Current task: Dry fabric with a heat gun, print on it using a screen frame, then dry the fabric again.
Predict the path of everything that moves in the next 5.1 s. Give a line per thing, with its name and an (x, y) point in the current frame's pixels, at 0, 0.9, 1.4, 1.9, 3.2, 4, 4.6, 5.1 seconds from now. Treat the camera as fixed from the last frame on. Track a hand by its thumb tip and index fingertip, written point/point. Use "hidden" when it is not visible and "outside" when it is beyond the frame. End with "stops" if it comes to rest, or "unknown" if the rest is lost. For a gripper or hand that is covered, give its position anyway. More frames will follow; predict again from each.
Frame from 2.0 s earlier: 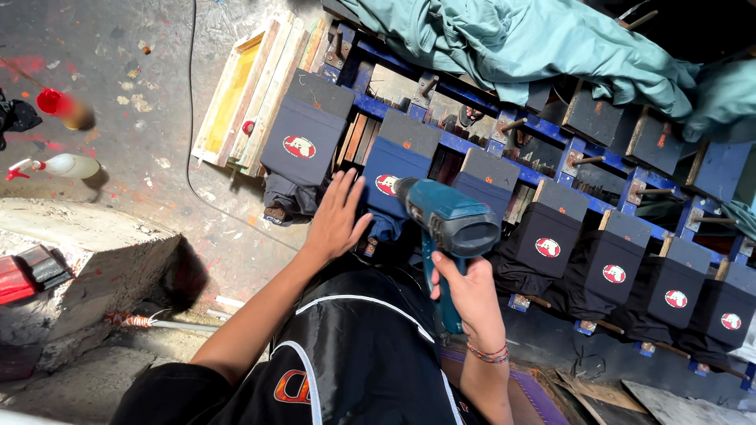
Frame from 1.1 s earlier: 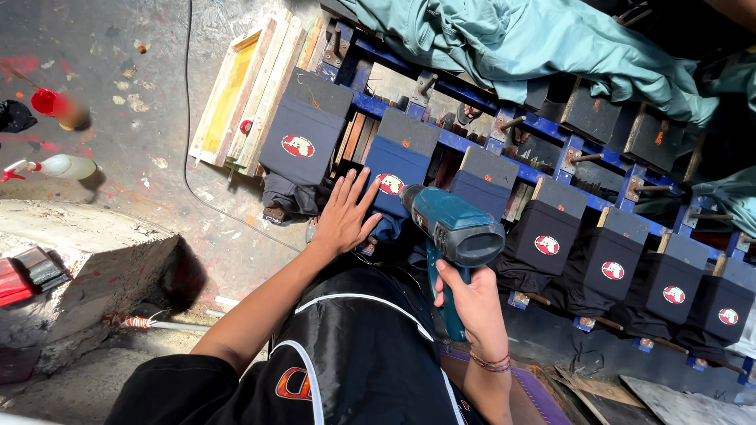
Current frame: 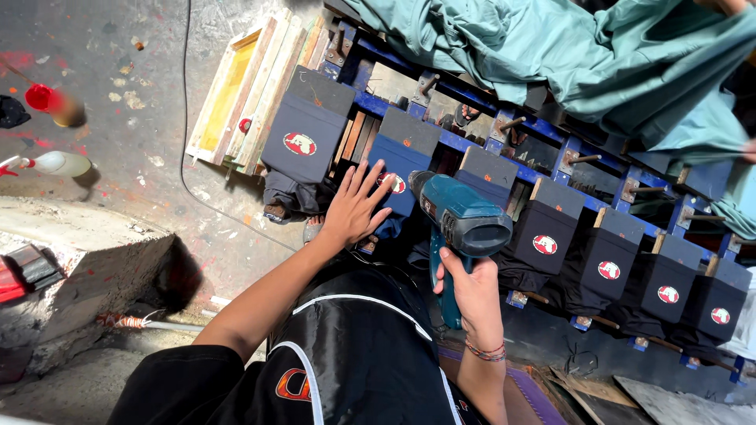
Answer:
teal heat gun: (458, 218) (441, 215) (522, 264) (553, 269) (562, 275) (557, 271) (548, 274) (558, 279)
left hand: (393, 208)/(396, 174) (377, 206)/(376, 181) (396, 211)/(401, 179) (464, 248)/(444, 214) (476, 250)/(475, 217) (478, 245)/(475, 213) (461, 242)/(458, 243) (474, 255)/(473, 251)
right hand: (443, 251)/(440, 249) (421, 246)/(418, 255) (494, 290)/(487, 308) (535, 300)/(533, 301) (542, 304)/(540, 307) (535, 300)/(535, 304) (527, 302)/(527, 310) (534, 307)/(536, 315)

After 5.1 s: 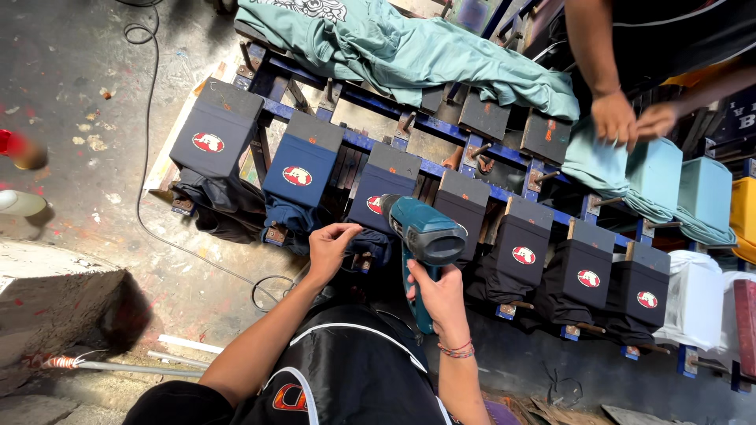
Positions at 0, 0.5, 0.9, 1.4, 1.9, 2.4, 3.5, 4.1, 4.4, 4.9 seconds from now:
teal heat gun: (425, 234) (424, 234) (429, 232) (426, 229) (427, 229) (434, 234) (446, 237) (420, 230) (440, 238) (433, 240)
left hand: (363, 228)/(361, 224) (354, 229)/(361, 226) (360, 232)/(366, 237) (352, 231)/(360, 222) (355, 236)/(357, 228) (350, 238)/(363, 216) (385, 227)/(384, 197) (363, 231)/(351, 239) (379, 226)/(376, 193) (373, 232)/(371, 200)
right hand: (406, 262)/(409, 271) (406, 262)/(408, 274) (414, 257)/(411, 268) (410, 257)/(410, 265) (413, 258)/(411, 262) (418, 261)/(417, 271) (429, 262)/(428, 268) (404, 260)/(407, 265) (422, 265)/(423, 269) (413, 267)/(415, 276)

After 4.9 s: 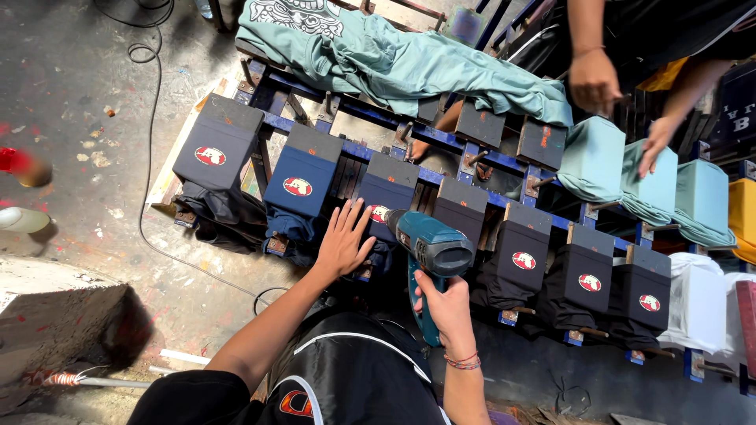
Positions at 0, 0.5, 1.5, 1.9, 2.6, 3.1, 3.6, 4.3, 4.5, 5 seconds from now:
teal heat gun: (432, 246) (424, 235) (420, 242) (440, 250) (536, 275) (535, 276) (534, 271) (530, 271) (523, 273) (526, 278)
left hand: (374, 239)/(371, 208) (371, 240)/(366, 208) (366, 243)/(359, 212) (383, 238)/(374, 204) (444, 260)/(442, 230) (458, 272)/(454, 236) (457, 271)/(453, 234) (430, 265)/(421, 249) (421, 275)/(415, 264) (407, 294)/(409, 298)
right hand: (414, 273)/(416, 281) (408, 264)/(409, 273) (404, 270)/(405, 274) (424, 279)/(425, 289) (524, 305)/(523, 310) (520, 302)/(520, 311) (518, 296)/(519, 308) (514, 298)/(515, 307) (511, 302)/(512, 306) (512, 308)/(512, 311)

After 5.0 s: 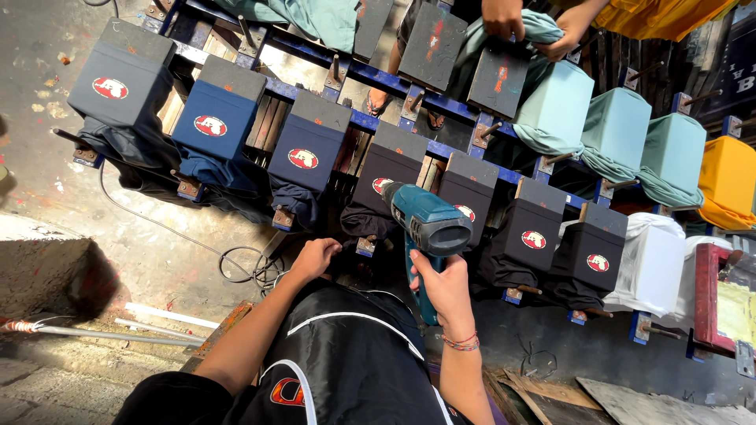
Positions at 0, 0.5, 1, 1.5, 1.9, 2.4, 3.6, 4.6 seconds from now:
teal heat gun: (430, 221) (433, 215) (440, 221) (439, 220) (431, 224) (430, 221) (448, 223) (433, 215)
left hand: (337, 246)/(340, 250) (351, 252)/(352, 252) (350, 209)/(348, 186) (368, 226)/(351, 205) (368, 227)/(355, 210) (364, 229)/(356, 218) (389, 211)/(388, 178) (377, 213)/(372, 180)
right hand: (412, 252)/(414, 257) (417, 246)/(419, 246) (423, 251)/(425, 254) (419, 248)/(420, 263) (415, 256)/(415, 258) (414, 252)/(413, 257) (428, 252)/(430, 248) (413, 247)/(416, 248)

